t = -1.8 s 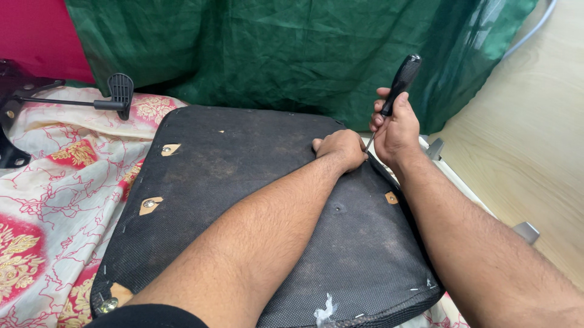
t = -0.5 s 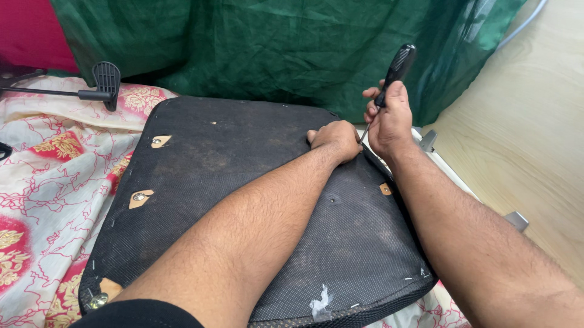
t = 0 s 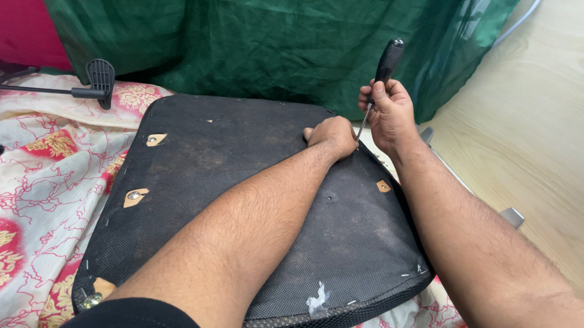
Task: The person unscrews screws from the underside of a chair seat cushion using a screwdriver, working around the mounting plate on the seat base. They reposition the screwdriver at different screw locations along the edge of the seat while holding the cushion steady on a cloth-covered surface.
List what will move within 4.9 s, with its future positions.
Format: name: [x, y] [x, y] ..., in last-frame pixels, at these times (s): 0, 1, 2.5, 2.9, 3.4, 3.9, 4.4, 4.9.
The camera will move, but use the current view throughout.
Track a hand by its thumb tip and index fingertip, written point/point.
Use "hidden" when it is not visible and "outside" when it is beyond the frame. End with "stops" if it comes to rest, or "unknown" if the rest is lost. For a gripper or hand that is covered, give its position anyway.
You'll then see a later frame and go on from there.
left hand: [355, 147]/[354, 143] [360, 144]/[353, 140] [359, 141]/[355, 139] [363, 137]/[355, 133] [358, 138]/[357, 138] [359, 139]/[358, 138] [362, 139]/[358, 135] [365, 137]/[359, 132]
right hand: [378, 82]/[377, 83] [394, 79]/[374, 83] [379, 79]/[370, 79] [379, 76]/[373, 80] [374, 79]/[368, 84] [372, 78]/[367, 76] [367, 85]/[371, 76] [367, 89]/[376, 83]

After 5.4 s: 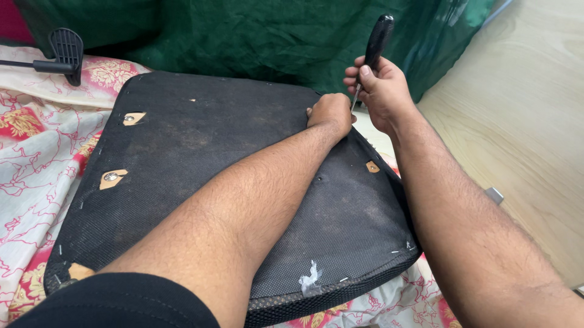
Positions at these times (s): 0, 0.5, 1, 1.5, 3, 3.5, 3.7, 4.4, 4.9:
black-handled screwdriver: [370, 60] [375, 59] [365, 57] [374, 66] [363, 122] [368, 121] [373, 119] [363, 115] [358, 122]
left hand: [354, 120]/[348, 118] [355, 122]/[347, 116] [351, 123]/[344, 116] [342, 126]/[339, 121] [328, 116]/[328, 115] stops
right hand: [361, 65]/[357, 60] [360, 66]/[365, 64] [357, 65]/[362, 60] [358, 67]/[379, 68] [358, 139]/[363, 129] [364, 140]/[363, 131] [371, 137]/[365, 132] [356, 133]/[361, 128] [357, 139]/[361, 133]

